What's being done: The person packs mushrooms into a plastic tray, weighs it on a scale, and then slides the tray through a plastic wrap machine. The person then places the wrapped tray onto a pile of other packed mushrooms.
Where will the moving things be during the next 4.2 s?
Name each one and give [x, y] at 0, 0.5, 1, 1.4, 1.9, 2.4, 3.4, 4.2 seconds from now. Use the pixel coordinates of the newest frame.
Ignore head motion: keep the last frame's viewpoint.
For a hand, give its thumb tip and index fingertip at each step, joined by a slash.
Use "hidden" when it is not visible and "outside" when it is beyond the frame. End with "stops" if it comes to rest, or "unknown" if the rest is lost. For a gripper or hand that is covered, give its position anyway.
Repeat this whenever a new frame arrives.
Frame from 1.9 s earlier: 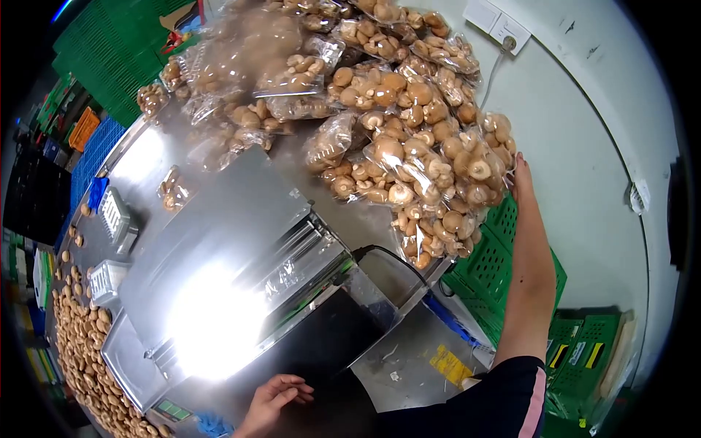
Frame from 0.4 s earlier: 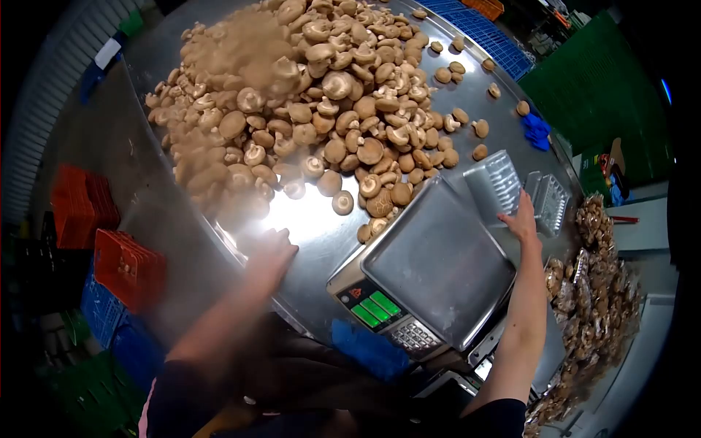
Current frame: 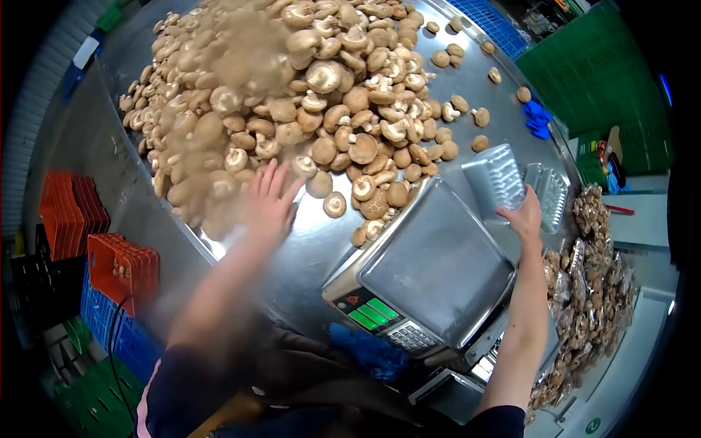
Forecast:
clear plastic tray: [502, 181] [513, 145] [509, 126] [506, 125] [507, 124] [511, 125] [285, 304] [297, 178]
left hand: [293, 205]/[303, 178] [283, 231]/[278, 196] [292, 272]/[292, 254] [321, 248]/[325, 233] [325, 241]/[329, 234] [333, 237]/[337, 232] [247, 306]/[254, 304] [275, 180]/[279, 182]
right hand: [502, 211]/[526, 183] [514, 204]/[540, 182] [517, 148]/[535, 149] [492, 116]/[514, 132] [491, 123]/[517, 140] [495, 126]/[524, 129] [309, 304]/[325, 270] [338, 170]/[334, 169]

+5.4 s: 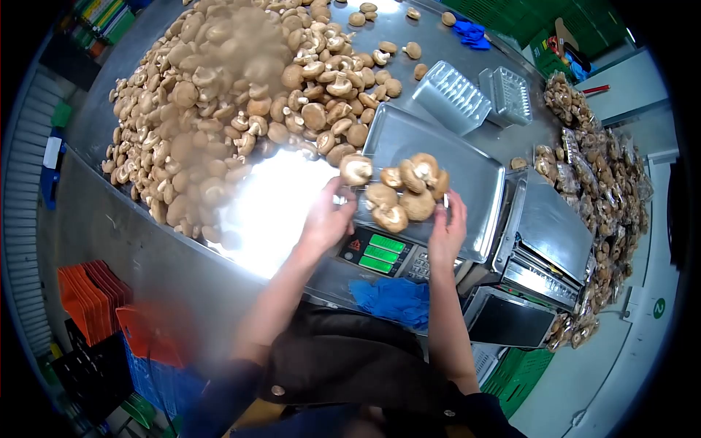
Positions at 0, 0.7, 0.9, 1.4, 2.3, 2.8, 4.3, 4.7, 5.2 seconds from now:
clear plastic tray: [394, 193] [423, 203] [423, 203] [423, 203] [423, 203] [423, 203] [423, 203] [423, 203] [517, 217]
small brown mushroom: hidden hidden hidden [402, 210] [390, 204] [564, 255] stops
clear plastic wrap sheet: hidden hidden hidden hidden hidden [539, 280] [539, 280] [540, 286] [554, 228]
left hand: [353, 205]/[352, 187] [290, 232]/[293, 213] [313, 233]/[312, 210] [367, 198]/[362, 165] [405, 206]/[420, 179] [336, 203]/[341, 176] [543, 266]/[558, 256] [533, 289]/[538, 286] [569, 249]/[562, 217]
right hand: [441, 206]/[446, 193] [474, 237]/[480, 224] [472, 237]/[477, 224] [476, 242]/[482, 230] [469, 248]/[469, 237] [473, 245]/[479, 231] [583, 292]/[592, 277] [576, 314]/[575, 309] [584, 242]/[580, 239]

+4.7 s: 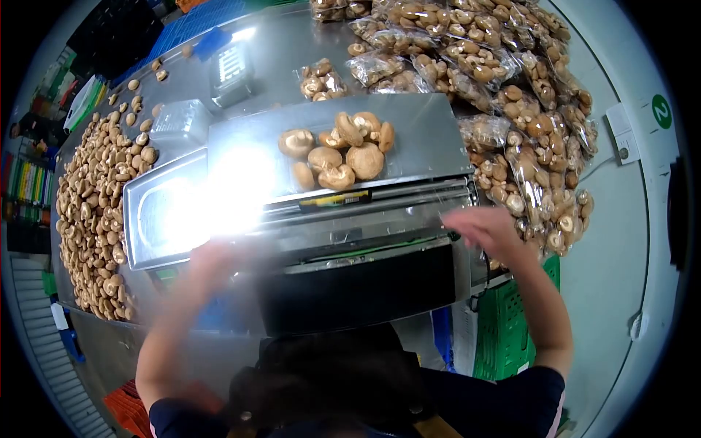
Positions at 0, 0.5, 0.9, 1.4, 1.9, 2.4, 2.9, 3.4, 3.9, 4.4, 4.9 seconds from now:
clear plastic tray: [340, 151] [338, 150] [354, 283] [329, 322] [288, 378] [301, 399] [529, 252] [583, 179] hidden hidden hidden
small brown mushroom: [303, 175] [303, 178] [311, 311] [289, 345] [239, 376] [248, 400] hidden hidden hidden hidden hidden
clear plastic wrap sheet: [350, 228] [337, 140] [360, 275] [332, 317] [292, 374] [301, 388] [521, 246] [581, 178] hidden hidden hidden
left hand: [244, 258]/[252, 251] [300, 161]/[283, 131] [299, 287]/[285, 265] [252, 301]/[252, 318] [259, 336]/[263, 337] [293, 379]/[343, 377] [339, 326]/[350, 324] [333, 322]/[341, 323] [181, 300]/[180, 293] [116, 245]/[105, 231] [125, 230]/[123, 220]
right hand: [458, 233]/[450, 226] [382, 117]/[388, 118] [416, 249]/[421, 263] [409, 282]/[415, 302] [303, 369]/[308, 381] [360, 364]/[353, 342] [563, 275]/[555, 264] [583, 204]/[590, 200] [487, 195]/[486, 177] [235, 232]/[231, 213] [125, 240]/[124, 233]

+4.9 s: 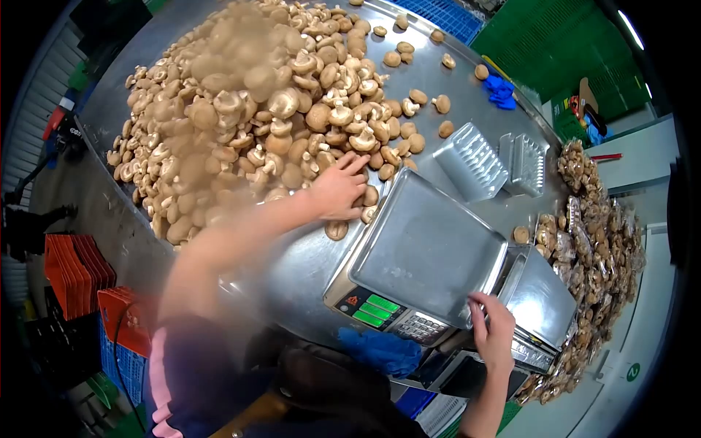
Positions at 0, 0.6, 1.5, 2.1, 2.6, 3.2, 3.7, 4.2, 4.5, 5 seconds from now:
clear plastic tray: [478, 160] [478, 160] [478, 160] [473, 157] [473, 159] [480, 158] [326, 325] [287, 312] [302, 324] [287, 303]
left hand: [356, 209]/[356, 189] [352, 237]/[364, 209] [281, 236]/[278, 221] [355, 218]/[359, 208] [280, 233]/[268, 200] [266, 285]/[267, 270] [287, 309]/[293, 307] [244, 313]/[252, 311] [262, 332]/[272, 328] [251, 306]/[257, 303]
right hand: [476, 309]/[476, 299] [401, 148]/[405, 165] [265, 219]/[283, 178] [474, 162]/[491, 139] [470, 176]/[488, 145] [492, 164]/[500, 147] [333, 313]/[328, 304] [311, 325]/[328, 299] [328, 332]/[330, 309] [313, 308]/[313, 293]

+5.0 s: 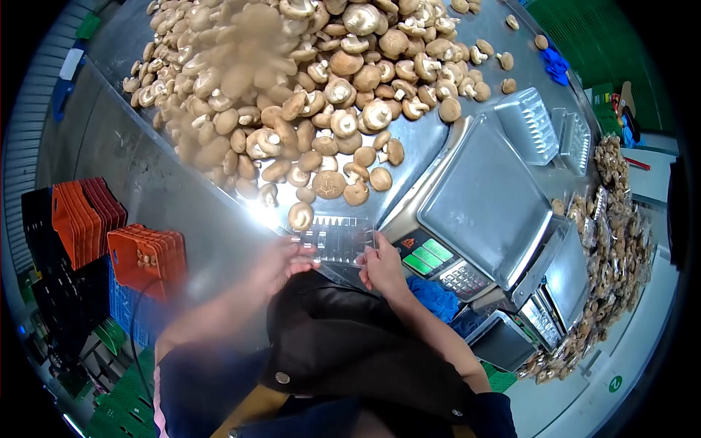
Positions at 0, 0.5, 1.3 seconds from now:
clear plastic tray: [332, 241] [334, 148] [418, 176]
left hand: [295, 244]/[300, 240] [307, 153]/[314, 149] [369, 180]/[378, 165]
right hand: [368, 249]/[367, 232] [378, 146]/[373, 137] [463, 194]/[465, 176]

